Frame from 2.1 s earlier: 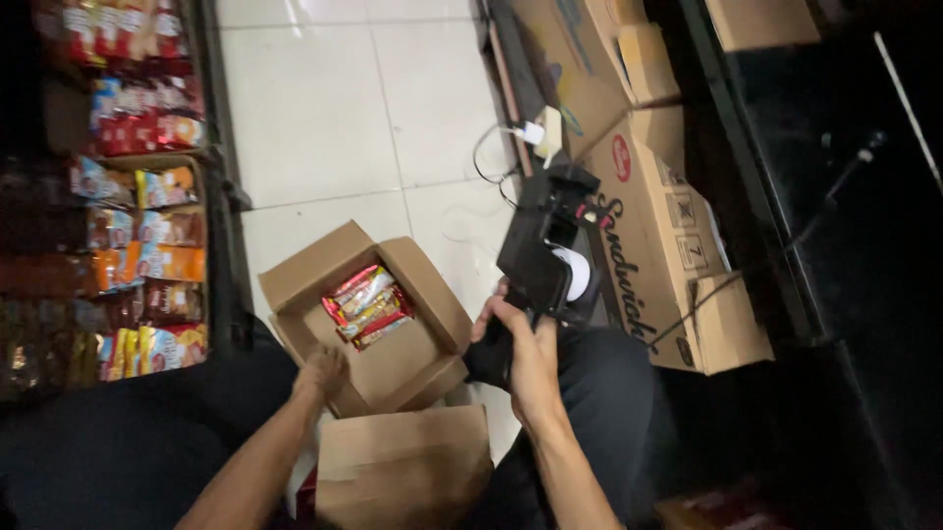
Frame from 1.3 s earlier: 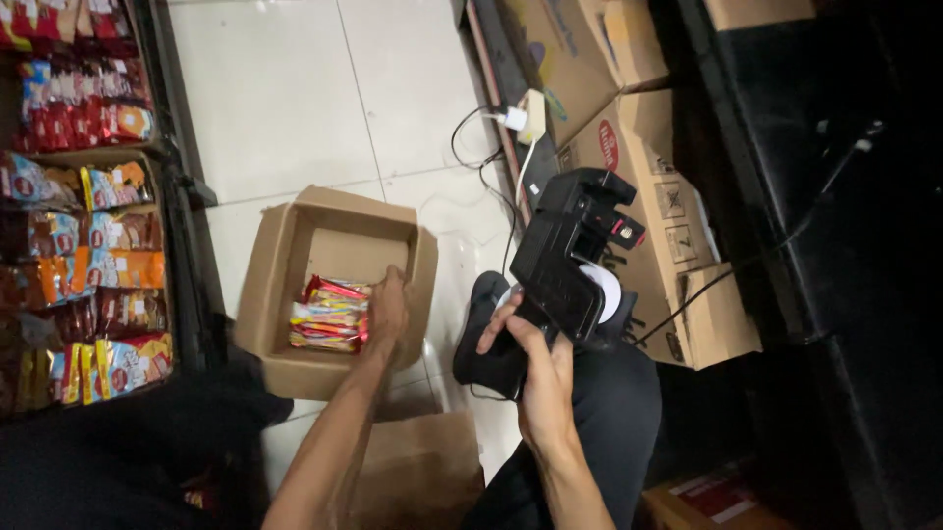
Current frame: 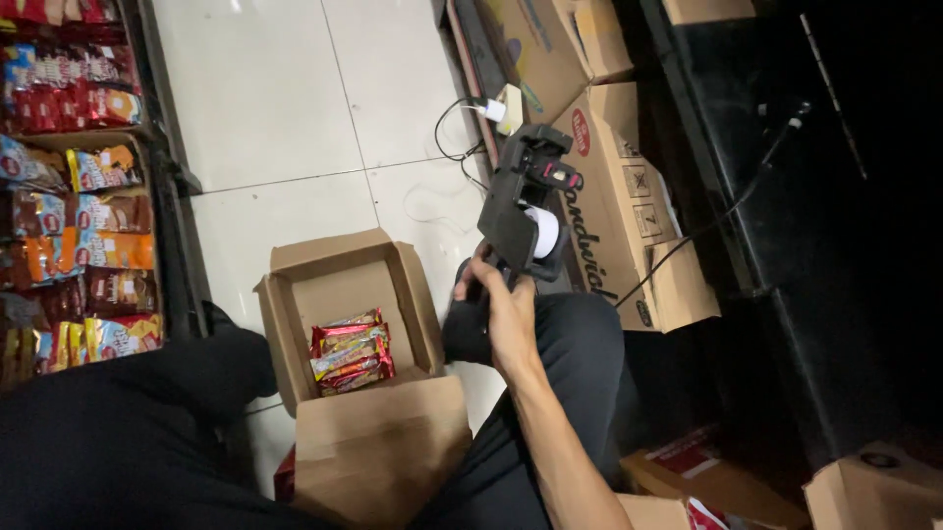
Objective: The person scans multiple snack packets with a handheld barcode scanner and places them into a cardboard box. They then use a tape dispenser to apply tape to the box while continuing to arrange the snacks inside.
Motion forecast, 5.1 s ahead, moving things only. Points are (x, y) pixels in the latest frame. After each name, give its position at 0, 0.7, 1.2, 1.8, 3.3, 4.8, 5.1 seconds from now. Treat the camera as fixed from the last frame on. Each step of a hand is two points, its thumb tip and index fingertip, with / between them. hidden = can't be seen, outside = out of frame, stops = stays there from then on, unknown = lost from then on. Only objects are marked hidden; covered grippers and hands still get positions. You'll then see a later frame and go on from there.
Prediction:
black handheld price label gun: (523, 209) (518, 199) (496, 193) (497, 195) (532, 228) (493, 236) (460, 266)
yellow and red snack bar: hidden hidden hidden hidden (354, 332) (339, 227) (339, 212)
left hand: (356, 355)/(353, 348) (308, 294)/(312, 285) (322, 289)/(329, 278) (325, 261)/(335, 243) (349, 342)/(346, 328) (340, 218)/(336, 213) (336, 217)/(334, 219)
right hand: (474, 251)/(468, 269) (467, 242)/(456, 264) (451, 244)/(445, 263) (452, 244)/(449, 258) (488, 292)/(474, 275) (459, 284)/(451, 277) (435, 315)/(427, 320)

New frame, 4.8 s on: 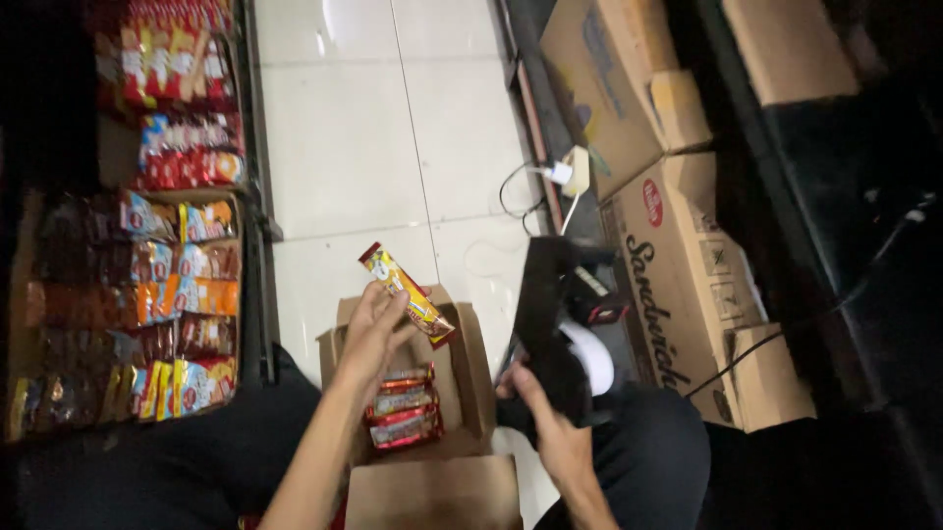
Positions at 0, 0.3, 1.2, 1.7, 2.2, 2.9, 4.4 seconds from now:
black handheld price label gun: (563, 324) (525, 349) (516, 368) (569, 342) (571, 333) (563, 332) (474, 372)
yellow and red snack bar: (407, 294) (406, 294) (406, 278) (403, 351) (397, 329) stops
yellow and red snack bar: hidden hidden hidden hidden (411, 378) (402, 387) (420, 308)
left hand: (410, 293)/(405, 282) (407, 298)/(404, 295) (398, 288)/(407, 283) (393, 354)/(395, 359) (393, 380)/(384, 372) (397, 417)/(400, 404) (402, 336)/(419, 301)
right hand: (525, 373)/(515, 362) (496, 400)/(487, 403) (477, 425)/(464, 418) (524, 399)/(505, 384) (526, 387)/(512, 375) (521, 387)/(508, 372) (467, 433)/(477, 392)

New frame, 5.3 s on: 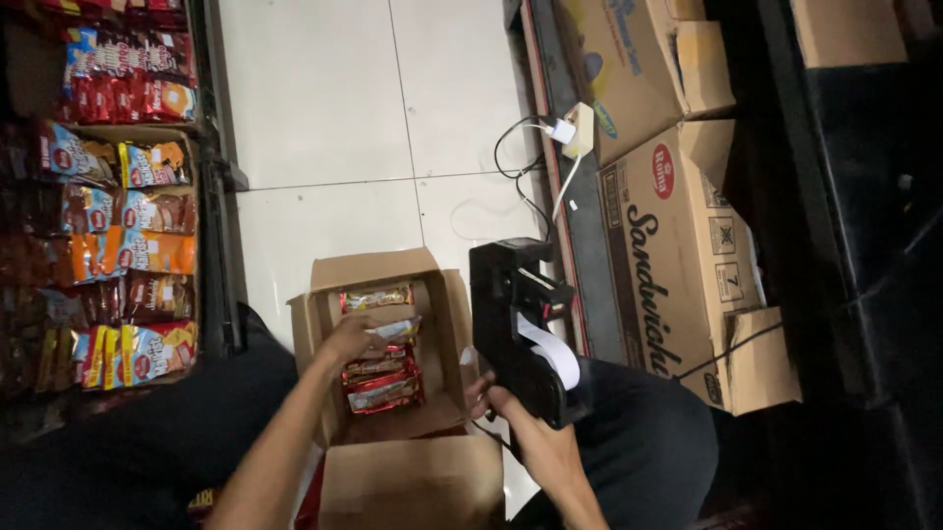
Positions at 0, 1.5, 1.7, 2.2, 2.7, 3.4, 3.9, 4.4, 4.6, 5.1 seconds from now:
black handheld price label gun: (523, 330) (519, 318) (510, 317) (481, 334) (468, 340) (500, 338) (532, 320) (526, 316) stops
yellow and red snack bar: (386, 330) (386, 314) (386, 299) (413, 281) (413, 275) (412, 269) (380, 310) (383, 302) stops
left hand: (386, 346)/(377, 323) (403, 308)/(391, 311) (388, 284)/(383, 312) (403, 314)/(418, 269) (392, 309)/(411, 276) (389, 296)/(397, 263) (382, 334)/(378, 326) (375, 305)/(357, 307) (370, 329)/(360, 316) (382, 345)/(382, 332)
right hand: (498, 391)/(481, 382) (496, 381)/(485, 371) (493, 386)/(482, 378) (473, 402)/(468, 388) (464, 406)/(469, 369) (483, 408)/(491, 343) (507, 376)/(492, 371) (498, 366)/(486, 362) (497, 364)/(481, 360) (499, 367)/(488, 364)

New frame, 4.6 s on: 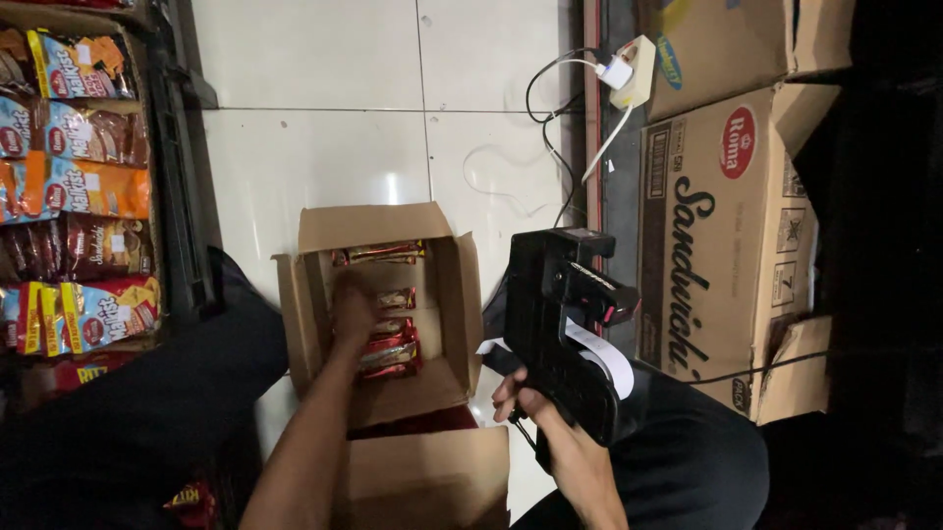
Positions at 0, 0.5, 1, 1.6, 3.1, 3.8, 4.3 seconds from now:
black handheld price label gun: (566, 330) (561, 328) (529, 343) (506, 351) (555, 319) stops
yellow and red snack bar: (383, 300) (380, 308) (425, 268) (459, 293) (382, 256) stops
left hand: (362, 286)/(351, 270) (374, 303)/(375, 288) (425, 283)/(426, 269) (448, 323)/(462, 278) (354, 283)/(337, 282) (373, 347)/(381, 333) (373, 359)/(375, 350)
right hand: (530, 391)/(508, 379) (530, 392)/(515, 383) (513, 422)/(497, 418) (497, 432)/(486, 427) (523, 385)/(501, 378) (527, 390)/(508, 377) (526, 395)/(508, 382)

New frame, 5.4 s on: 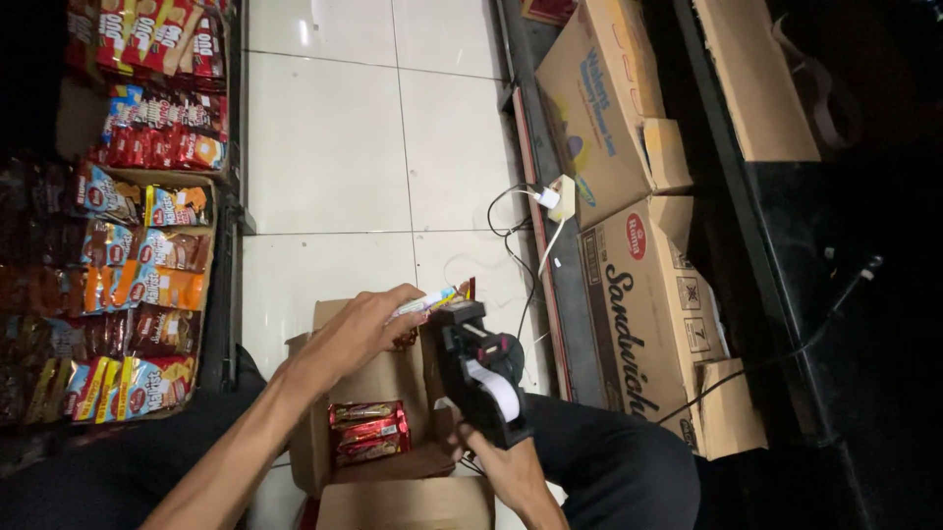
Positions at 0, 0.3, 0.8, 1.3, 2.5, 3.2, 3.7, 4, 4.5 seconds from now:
black handheld price label gun: (477, 371) (514, 355) (503, 348) (503, 349) (503, 347) (477, 364) (463, 367) (463, 377) (496, 357)
yellow and red snack bar: (433, 300) (404, 341) (381, 335) (377, 343) (378, 357) stops
yellow and red snack bar: hidden hidden hidden (368, 406) (370, 409) (408, 307) (433, 310) (434, 302) (407, 336)
left hand: (422, 318)/(426, 304) (391, 362)/(395, 341) (376, 351)/(357, 347) (352, 359)/(341, 352) (377, 424)/(360, 412) (400, 326)/(385, 319) (415, 330)/(419, 314) (424, 326)/(428, 307) (403, 359)/(393, 342)
right hand: (468, 431)/(459, 430) (496, 413)/(482, 404) (486, 396)/(472, 393) (487, 398)/(472, 400) (485, 397)/(471, 397) (469, 427)/(458, 420) (456, 427)/(448, 426) (462, 439)/(451, 447) (480, 413)/(470, 404)

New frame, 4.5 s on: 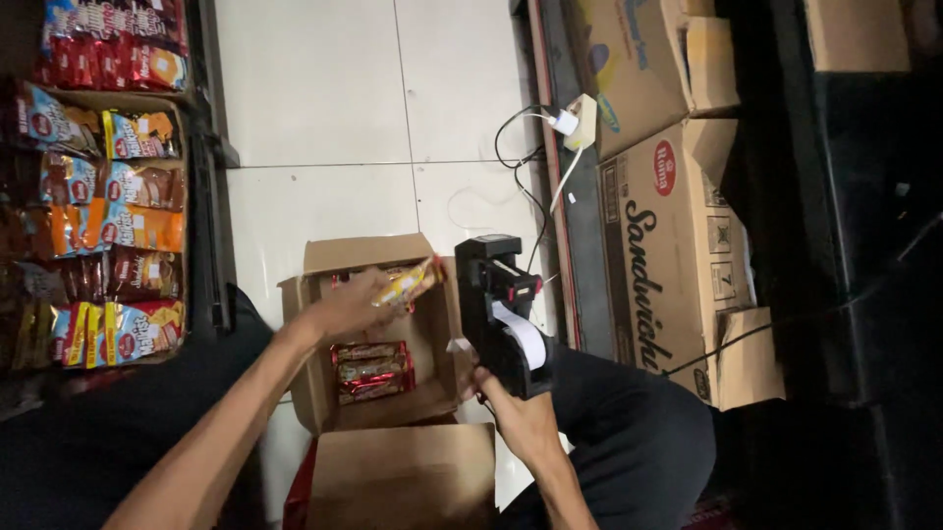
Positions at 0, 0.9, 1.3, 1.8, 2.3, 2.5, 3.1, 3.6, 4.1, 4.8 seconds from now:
black handheld price label gun: (501, 314) (506, 304) (502, 311) (501, 305) (499, 302) (490, 304) (479, 312) (506, 307) (509, 303) (503, 299)
yellow and red snack bar: (405, 284) (381, 302) stops
yellow and red snack bar: (368, 353) (368, 353) (368, 353) (375, 357) (376, 352) (391, 321) (421, 270) (426, 249) (387, 313) (389, 304)
left hand: (401, 310)/(391, 291) (359, 333)/(338, 325) (384, 361)/(371, 341) (365, 353)/(365, 341) (368, 353)/(363, 349) (379, 329)/(389, 313) (424, 282)/(422, 266) (410, 269)/(416, 251) (377, 328)/(376, 317) (362, 333)/(344, 339)
right hand: (482, 374)/(471, 364) (484, 353)/(472, 352) (486, 355)/(472, 353) (484, 359)/(471, 355) (482, 361)/(468, 358) (481, 365)/(466, 358) (468, 378)/(460, 377) (487, 369)/(475, 363) (490, 355)/(476, 351) (486, 353)/(473, 353)

